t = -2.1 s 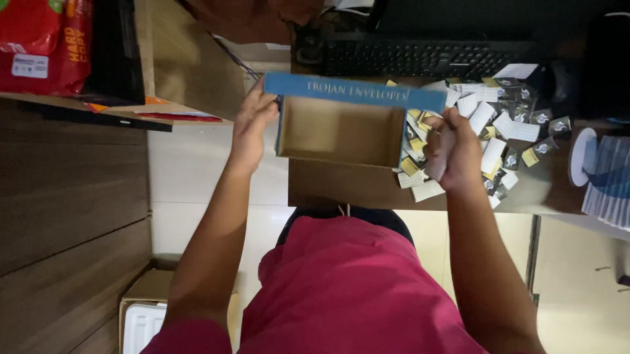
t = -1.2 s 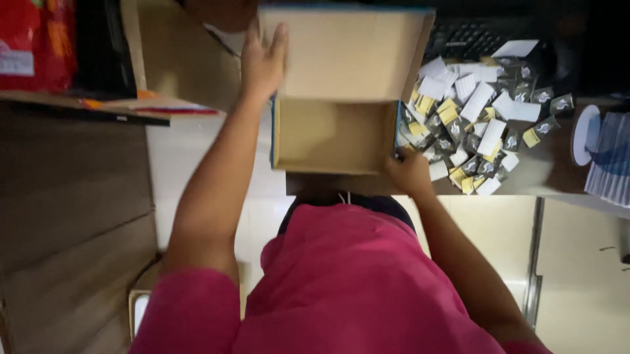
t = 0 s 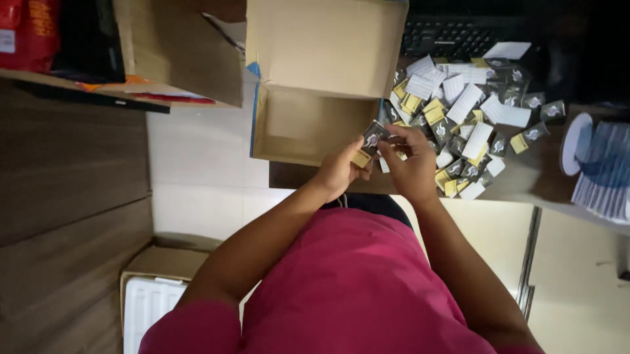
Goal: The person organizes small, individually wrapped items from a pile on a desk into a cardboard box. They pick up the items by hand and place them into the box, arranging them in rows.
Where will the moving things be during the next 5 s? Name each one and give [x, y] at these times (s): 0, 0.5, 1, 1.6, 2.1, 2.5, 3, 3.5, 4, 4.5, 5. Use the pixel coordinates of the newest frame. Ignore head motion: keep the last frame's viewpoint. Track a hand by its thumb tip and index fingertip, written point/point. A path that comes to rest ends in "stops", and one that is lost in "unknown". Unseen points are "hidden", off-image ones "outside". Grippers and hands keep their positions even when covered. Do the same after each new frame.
black and gold wrapped packet: [369, 144] [368, 137] [361, 138] [375, 129] [377, 116] [376, 112] [376, 112] [376, 112] hidden hidden hidden
black and gold wrapped packet: [371, 142] [369, 136] [358, 151] [408, 177] [404, 173] [407, 147] [353, 126] [363, 117] [377, 116] [367, 117] [367, 117]
left hand: [357, 139]/[372, 148] [354, 144]/[367, 139] [347, 133]/[359, 140] [370, 125]/[369, 127] [368, 116]/[363, 115] [359, 126]/[353, 131] [344, 136]/[339, 138] [354, 127]/[352, 129] [371, 125]/[362, 129] [370, 117]/[359, 120] [359, 121]/[347, 131]
right hand: [382, 146]/[387, 129] [366, 146]/[389, 122] [356, 141]/[357, 135] [431, 171]/[422, 163] [423, 165]/[426, 158] [429, 139]/[428, 130] [380, 134]/[382, 129] [400, 169]/[404, 167] [406, 166]/[410, 163] [427, 145]/[433, 139] [439, 105]/[439, 104]

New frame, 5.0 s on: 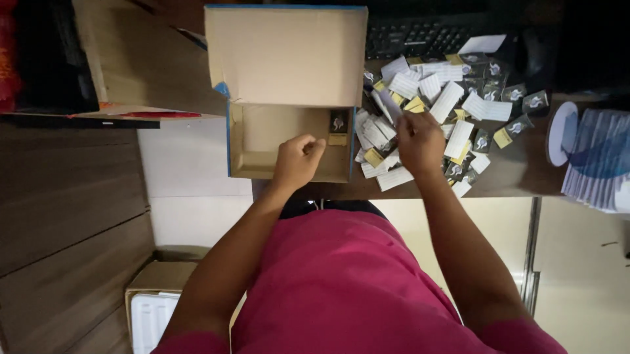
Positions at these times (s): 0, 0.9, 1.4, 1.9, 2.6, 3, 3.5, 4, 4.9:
blue cardboard envelope box with hinged lid: [288, 98] [288, 98] [288, 98] [288, 98] [288, 98] [322, 96] [369, 138] [431, 136] [441, 138]
black and gold wrapped packet: [390, 106] [322, 136] [322, 136] [336, 132] [355, 133] [355, 133] [355, 133] [355, 133] [458, 190]
black and gold wrapped packet: hidden hidden hidden [416, 142] [403, 173] [401, 198] [398, 232] [438, 226] [453, 253]
left hand: [324, 142]/[315, 151] [317, 132]/[313, 138] [315, 131]/[311, 141] [324, 128]/[321, 129] [269, 127]/[265, 123] [268, 117]/[261, 110] [318, 116]/[321, 75] [390, 109]/[394, 81] [463, 191]/[471, 173]
right hand: [402, 120]/[402, 119] [334, 181]/[343, 188] [359, 176]/[365, 179] [409, 145]/[419, 133] [423, 166]/[417, 163] [364, 172]/[371, 180] [407, 208]/[408, 211] [455, 201]/[454, 205] [479, 223]/[485, 217]

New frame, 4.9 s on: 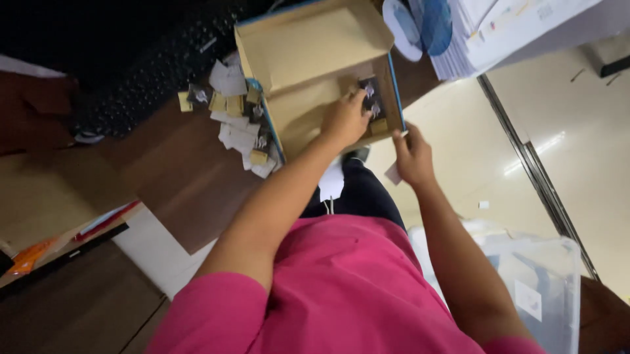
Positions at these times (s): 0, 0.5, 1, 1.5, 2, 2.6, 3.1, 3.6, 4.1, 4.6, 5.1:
blue cardboard envelope box with hinged lid: [323, 84] [323, 83] [322, 87] [318, 80] [301, 97] stops
black and gold wrapped packet: [375, 114] [372, 115] [370, 106] [364, 93] [363, 91] [350, 96] [350, 96] [350, 96] [350, 96] hidden hidden
black and gold wrapped packet: [396, 172] [410, 179] [415, 177] [410, 173] [422, 162] [430, 119] [348, 141] [334, 167] [336, 122] [341, 105] [338, 108]
left hand: [369, 114]/[365, 94] [372, 116]/[372, 93] [377, 129]/[372, 94] [371, 106]/[371, 99] [378, 111]/[373, 102] [419, 131]/[414, 137] [343, 153]/[337, 158] [327, 174]/[319, 183] [334, 130]/[333, 140] [336, 118]/[332, 120] [325, 130]/[318, 135]
right hand: [396, 132]/[402, 123] [392, 143]/[402, 128] [394, 145]/[402, 132] [388, 140]/[397, 131] [411, 129]/[407, 121] [439, 104]/[435, 78] [355, 121]/[351, 122] [348, 144]/[343, 149] [384, 123]/[378, 122] [366, 138]/[369, 121] [359, 130]/[361, 114]

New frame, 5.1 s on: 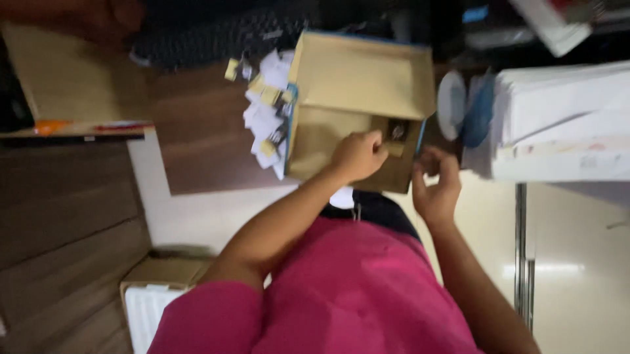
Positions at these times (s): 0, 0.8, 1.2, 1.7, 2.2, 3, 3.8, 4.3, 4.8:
black and gold wrapped packet: hidden hidden [261, 123] [323, 146] [381, 166] [419, 135] [405, 143] [416, 144] [411, 148]
left hand: [384, 148]/[375, 148] [284, 149]/[283, 137] [251, 131]/[250, 132] [307, 170]/[307, 157] [371, 170]/[362, 176] [417, 135]/[405, 140] [398, 169]/[397, 141] [416, 158]/[404, 133] [407, 149]/[396, 148]
right hand: [418, 164]/[428, 151] [286, 171]/[283, 160] [291, 157]/[297, 145] [342, 142]/[334, 145] [423, 166]/[423, 158] [437, 158]/[447, 143] [406, 170]/[414, 154] [421, 167]/[423, 157] [424, 164]/[433, 152]

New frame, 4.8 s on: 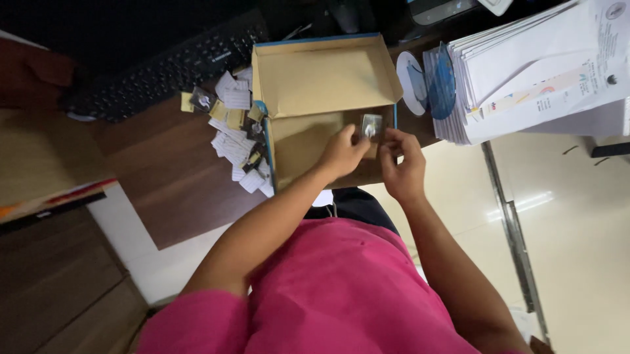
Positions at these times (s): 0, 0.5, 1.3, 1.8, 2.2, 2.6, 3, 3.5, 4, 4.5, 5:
black and gold wrapped packet: [370, 134] [328, 154] [347, 152] [365, 153] [367, 148] [341, 148] [339, 160] [367, 155] [395, 149] [373, 152] [374, 153]
left hand: [367, 136]/[357, 138] [330, 155]/[318, 161] [334, 151]/[318, 158] [344, 148]/[328, 158] [326, 143]/[319, 152] [317, 145]/[311, 157] [321, 159]/[302, 168] [337, 148]/[330, 153] [364, 144]/[357, 148] [356, 150]/[347, 150] [340, 137]/[334, 133]
right hand: [385, 146]/[389, 132] [343, 149]/[350, 132] [347, 149]/[346, 148] [358, 147]/[354, 144] [363, 137]/[357, 136] [335, 143]/[334, 138] [335, 153]/[335, 150] [360, 147]/[359, 143] [383, 143]/[383, 141] [369, 145]/[361, 147] [357, 157]/[366, 141]

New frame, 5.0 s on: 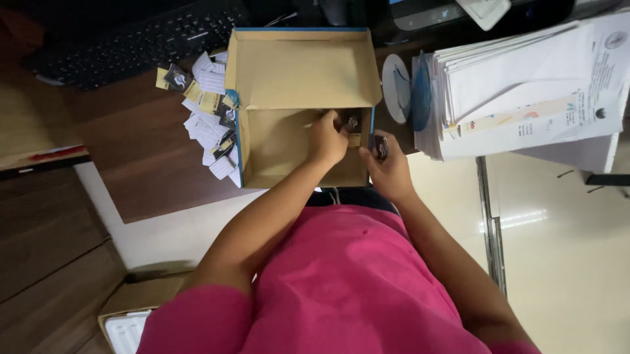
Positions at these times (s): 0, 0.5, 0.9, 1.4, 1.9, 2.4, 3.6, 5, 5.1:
black and gold wrapped packet: [380, 148] [375, 148] [406, 140] [363, 114] [362, 118] [358, 118] [375, 114] stops
left hand: [346, 127]/[341, 123] [345, 137]/[347, 128] [361, 142]/[359, 132] [358, 127]/[354, 132] [361, 124]/[348, 113] [351, 132]/[342, 122] [212, 80]/[193, 75] [361, 121]/[354, 111] [365, 118]/[357, 112]
right hand: [362, 151]/[373, 135] [361, 150]/[373, 133] [411, 130]/[404, 133] [394, 142]/[389, 126] [360, 155]/[370, 130] [351, 157]/[358, 132] [248, 155]/[251, 150] [387, 155]/[389, 152] [393, 160]/[397, 154]

